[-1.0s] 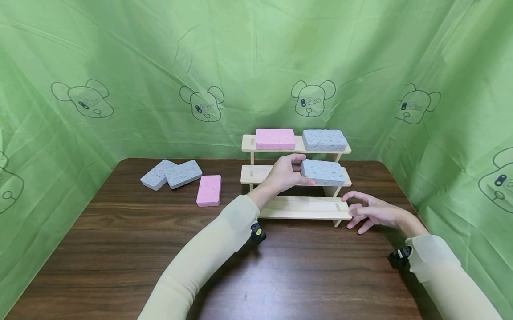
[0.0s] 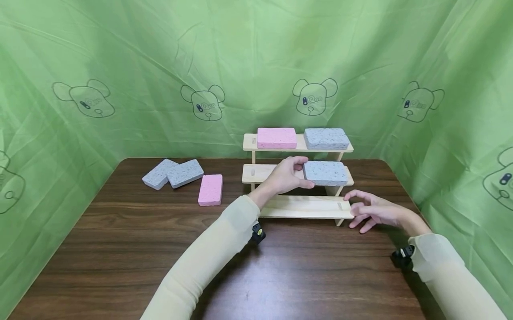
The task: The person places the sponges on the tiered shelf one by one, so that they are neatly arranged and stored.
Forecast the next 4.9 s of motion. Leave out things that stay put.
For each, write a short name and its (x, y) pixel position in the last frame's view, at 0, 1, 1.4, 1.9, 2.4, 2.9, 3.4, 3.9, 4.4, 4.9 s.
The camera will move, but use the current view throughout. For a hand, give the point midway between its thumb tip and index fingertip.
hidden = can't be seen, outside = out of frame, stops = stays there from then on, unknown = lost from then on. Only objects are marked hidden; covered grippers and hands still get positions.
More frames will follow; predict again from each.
left hand: (311, 172) (307, 172) (287, 168) (230, 170) (203, 178) (202, 184) (206, 189) (210, 190) (208, 190) (199, 191)

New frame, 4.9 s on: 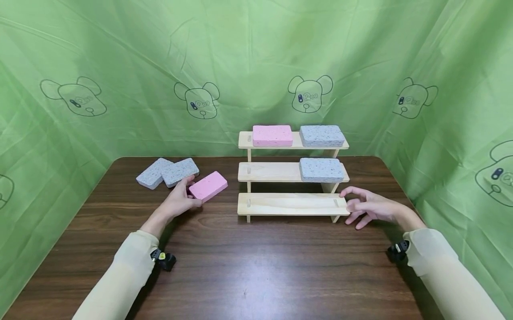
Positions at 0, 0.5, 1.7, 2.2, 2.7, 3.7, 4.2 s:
pink sponge: (208, 187) (209, 186) (208, 187) (211, 187) (216, 182) (219, 178) (226, 177)
left hand: (195, 190) (196, 191) (195, 194) (197, 192) (201, 186) (201, 179) (207, 178)

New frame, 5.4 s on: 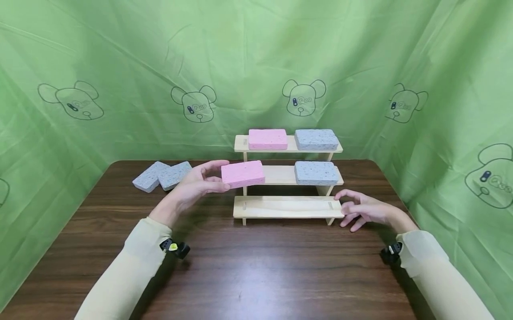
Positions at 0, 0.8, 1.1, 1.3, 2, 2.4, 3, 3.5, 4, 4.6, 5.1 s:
pink sponge: (243, 174) (254, 174) (261, 172) (264, 173) (268, 172) stops
left hand: (226, 176) (238, 173) (245, 170) (247, 170) (251, 170) (251, 171) (253, 170) (243, 169) (202, 162) (165, 162) (162, 173)

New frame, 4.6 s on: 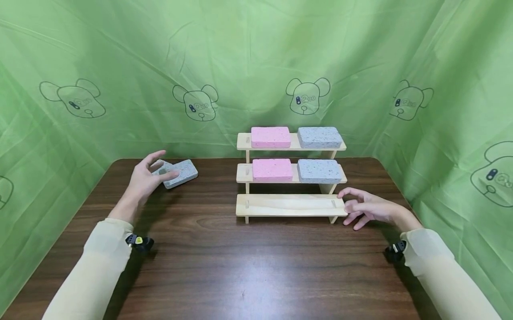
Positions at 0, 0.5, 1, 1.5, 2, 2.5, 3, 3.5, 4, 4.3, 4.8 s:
blue speckled sponge: (180, 172) (180, 172) (180, 172) (179, 173) (179, 173) (179, 172) (178, 171) (182, 171) (188, 172) (194, 172) (206, 180)
left hand: (167, 161) (164, 172) (166, 175) (167, 177) (166, 178) (165, 175) (165, 174) (169, 174) (173, 176) (176, 177) (187, 184)

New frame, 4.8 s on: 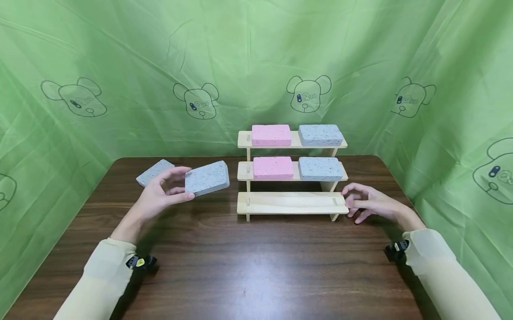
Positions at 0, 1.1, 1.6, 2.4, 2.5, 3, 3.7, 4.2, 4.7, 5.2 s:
blue speckled sponge: (207, 179) (241, 191) (266, 201) (310, 207) (311, 207) (318, 206) stops
left hand: (187, 183) (224, 195) (250, 202) (295, 209) (298, 208) (305, 208) (311, 209) stops

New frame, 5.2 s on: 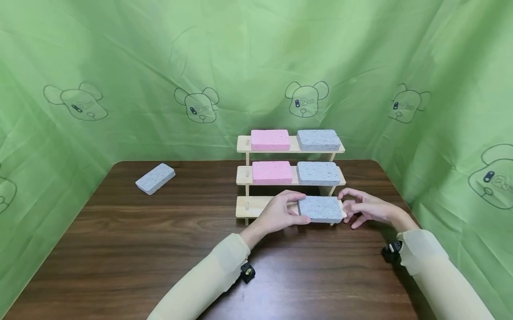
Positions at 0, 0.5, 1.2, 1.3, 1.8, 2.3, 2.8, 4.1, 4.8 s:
left hand: (308, 210) (307, 209) (276, 197) (261, 194) (181, 165) (139, 163) (139, 176) (146, 181) (150, 184)

